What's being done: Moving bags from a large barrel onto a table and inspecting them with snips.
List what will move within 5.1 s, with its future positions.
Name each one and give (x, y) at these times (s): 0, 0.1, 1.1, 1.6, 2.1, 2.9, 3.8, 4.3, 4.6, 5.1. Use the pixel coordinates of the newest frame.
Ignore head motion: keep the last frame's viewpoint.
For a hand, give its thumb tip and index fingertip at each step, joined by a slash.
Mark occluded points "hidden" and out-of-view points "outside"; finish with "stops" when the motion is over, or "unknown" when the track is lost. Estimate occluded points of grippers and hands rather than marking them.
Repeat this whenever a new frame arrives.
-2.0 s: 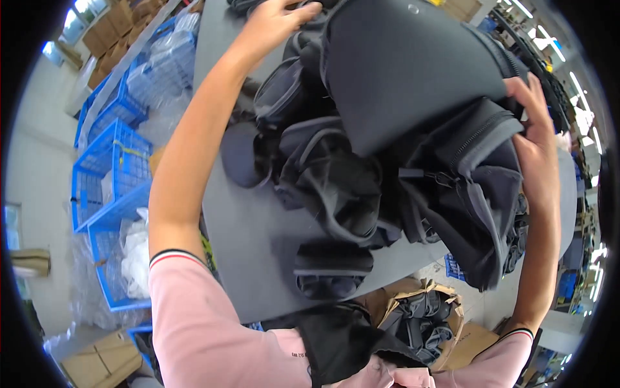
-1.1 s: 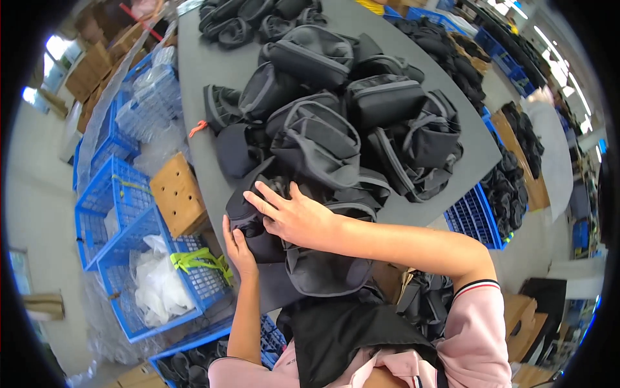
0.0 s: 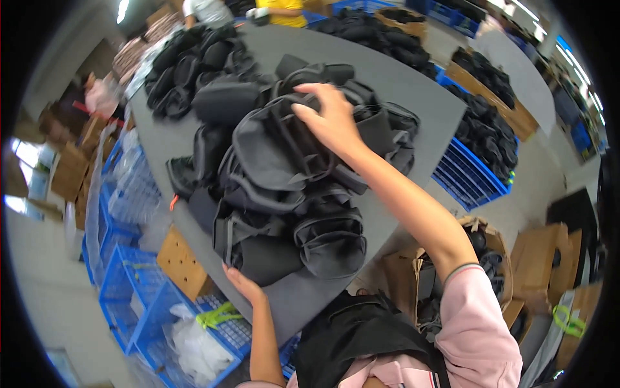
black zip pouch with dividers: (279, 144) (284, 142) (256, 187) (256, 187) (256, 187) (256, 187) (256, 187) (256, 187) (256, 187) hidden
left hand: (230, 270)/(225, 263) (231, 272)/(226, 264) (253, 336)/(237, 338) (238, 332)/(234, 328) (159, 325)/(163, 322) (94, 325)/(86, 325) (65, 229)/(72, 229) (67, 260)/(74, 255) (92, 247)/(96, 248) (86, 156)/(90, 159)
right hand: (302, 114)/(301, 93) (315, 142)/(317, 116) (370, 275)/(358, 262) (345, 320)/(346, 300) (304, 332)/(319, 326) (305, 332)/(316, 328) (355, 313)/(361, 311) (328, 337)/(336, 333) (326, 339)/(325, 344) (274, 360)/(284, 376)

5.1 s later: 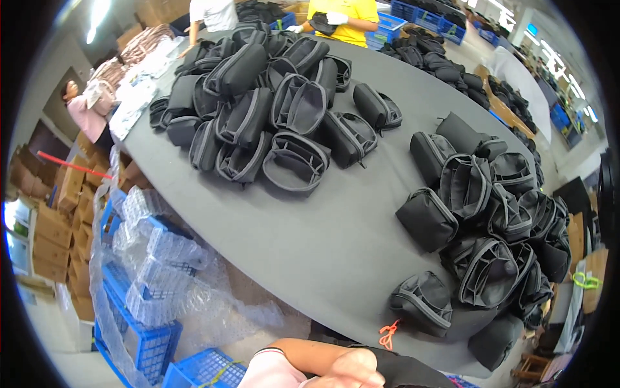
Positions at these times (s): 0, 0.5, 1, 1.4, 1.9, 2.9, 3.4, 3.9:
pile of open black pouches: (257, 105) (257, 105) (257, 105) (254, 94) (264, 86) (267, 84) (275, 83) (274, 82)
left hand: outside (369, 238)/(355, 219) (265, 156)/(238, 127) (278, 137)/(270, 101) (288, 111)/(282, 81) (312, 97)/(301, 76) (315, 94)/(305, 76) (308, 100)/(303, 91)
right hand: outside (472, 284)/(490, 263) (343, 187)/(369, 145) (329, 159)/(348, 129) (332, 130)/(349, 107) (333, 112)/(353, 95) (331, 113)/(349, 97) (312, 136)/(325, 116)

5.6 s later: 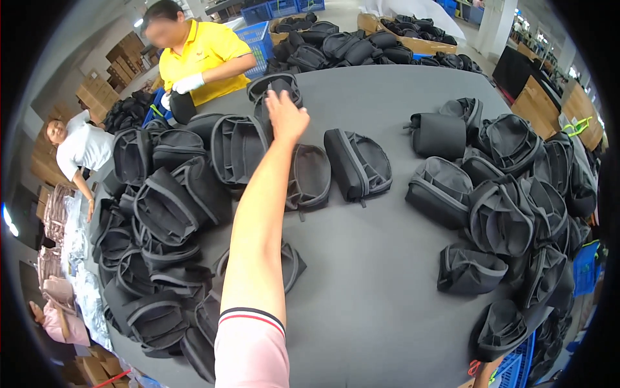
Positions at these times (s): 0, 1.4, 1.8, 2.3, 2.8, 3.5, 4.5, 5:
thread snips with orange cord: (475, 368) (451, 377) (437, 367) (448, 377) (454, 376) (445, 384) (423, 382) (410, 369)
black zip pouch with dividers: (276, 116) outside outside outside outside outside (202, 224) (169, 130)
left hand: (289, 112)/(267, 92) (365, 383)/(371, 376) (394, 364)/(386, 354) (393, 366)/(389, 358) (395, 367)/(391, 359) (393, 369)/(392, 360) (259, 234)/(239, 236) (181, 145)/(177, 138)
right hand: (493, 342)/(497, 339) (423, 365)/(422, 361) (400, 349)/(393, 346) (406, 362)/(411, 350) (413, 360)/(415, 360) (414, 365)/(419, 358) (403, 358)/(399, 361) (398, 352)/(393, 354)

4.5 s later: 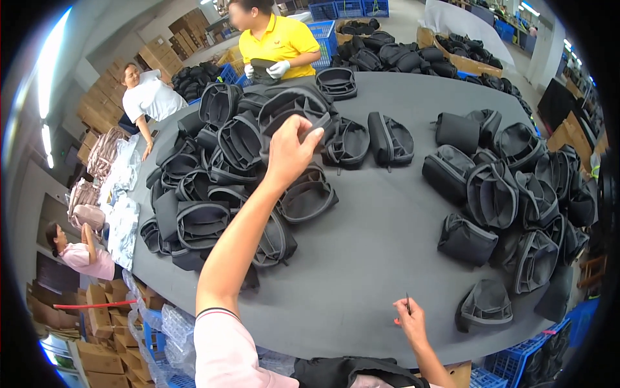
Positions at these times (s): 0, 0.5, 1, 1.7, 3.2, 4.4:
thread snips with orange cord: (408, 307) (405, 303) (404, 312) (516, 341) (424, 313) (423, 323)
black zip pouch with dividers: (295, 116) (269, 94) (277, 99) hidden hidden hidden
black zip pouch with dividers: (484, 306) (484, 306) (484, 306) (484, 306) (371, 318) (368, 312)
left hand: (319, 130)/(309, 132) (275, 105)/(273, 100) (290, 124)/(282, 108) (466, 330)/(478, 306) (398, 353)/(388, 327) (399, 323)/(389, 316)
right hand: (400, 302)/(396, 306) (397, 299)/(393, 303) (396, 306)/(394, 311) (519, 330)/(513, 329) (411, 317)/(408, 319) (417, 326)/(420, 315)

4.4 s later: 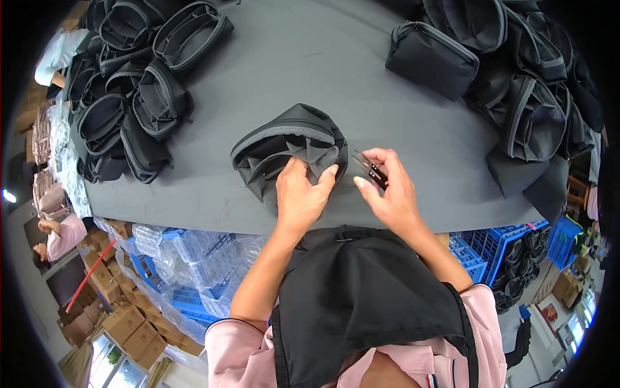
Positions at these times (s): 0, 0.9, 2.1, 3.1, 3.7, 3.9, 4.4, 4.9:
thread snips with orange cord: (372, 171) (356, 167) (355, 185) (362, 169) (365, 167) (368, 171) (386, 185) (374, 190)
black zip pouch with dividers: (289, 157) (292, 154) (298, 157) (297, 150) (305, 157) (304, 168) (313, 178) (317, 179)
left hand: (334, 170)/(320, 160) (342, 169)/(325, 167) (340, 158)/(323, 174) (336, 189)/(323, 171) (335, 197)/(320, 185) (339, 201)/(332, 194) (348, 197)/(347, 182) (358, 203)/(354, 188)
right hand: (363, 176)/(366, 158) (361, 172)/(360, 158) (362, 192)/(361, 178) (345, 175)/(339, 163) (355, 176)/(349, 168) (360, 186)/(355, 180) (381, 189)/(383, 171) (382, 197)/(379, 184)

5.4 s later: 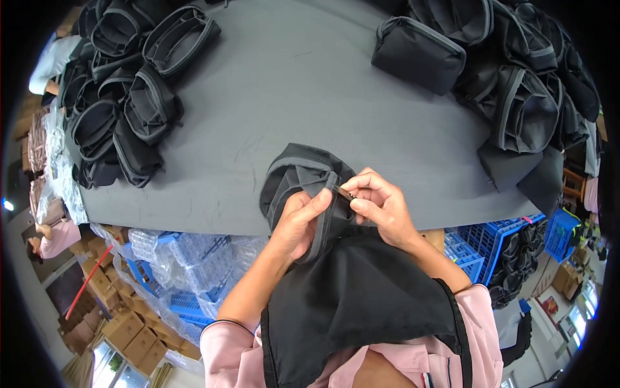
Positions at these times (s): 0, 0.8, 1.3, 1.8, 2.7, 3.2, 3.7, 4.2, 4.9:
thread snips with orange cord: (348, 195) (365, 190) (366, 196) (352, 141) (352, 184) (354, 181) (350, 181) (350, 170) (351, 181)
black zip pouch with dividers: (307, 194) (311, 185) (303, 166) (294, 180) (291, 190) (291, 188) (286, 180) (292, 186) (294, 185)
left hand: (323, 189)/(341, 194) (332, 203)/(344, 199) (284, 123)/(303, 124) (345, 162)/(324, 162) (329, 160)/(313, 154) (328, 157)/(313, 153) (325, 199)/(311, 184) (323, 175)/(312, 179) (328, 169)/(319, 171)
right hand: (354, 200)/(349, 187) (365, 195)/(361, 180) (340, 197)/(355, 176) (334, 144)/(334, 143) (346, 189)/(349, 179) (347, 186)/(351, 176) (334, 189)/(339, 182) (336, 178)/(336, 172) (354, 185)/(355, 172)

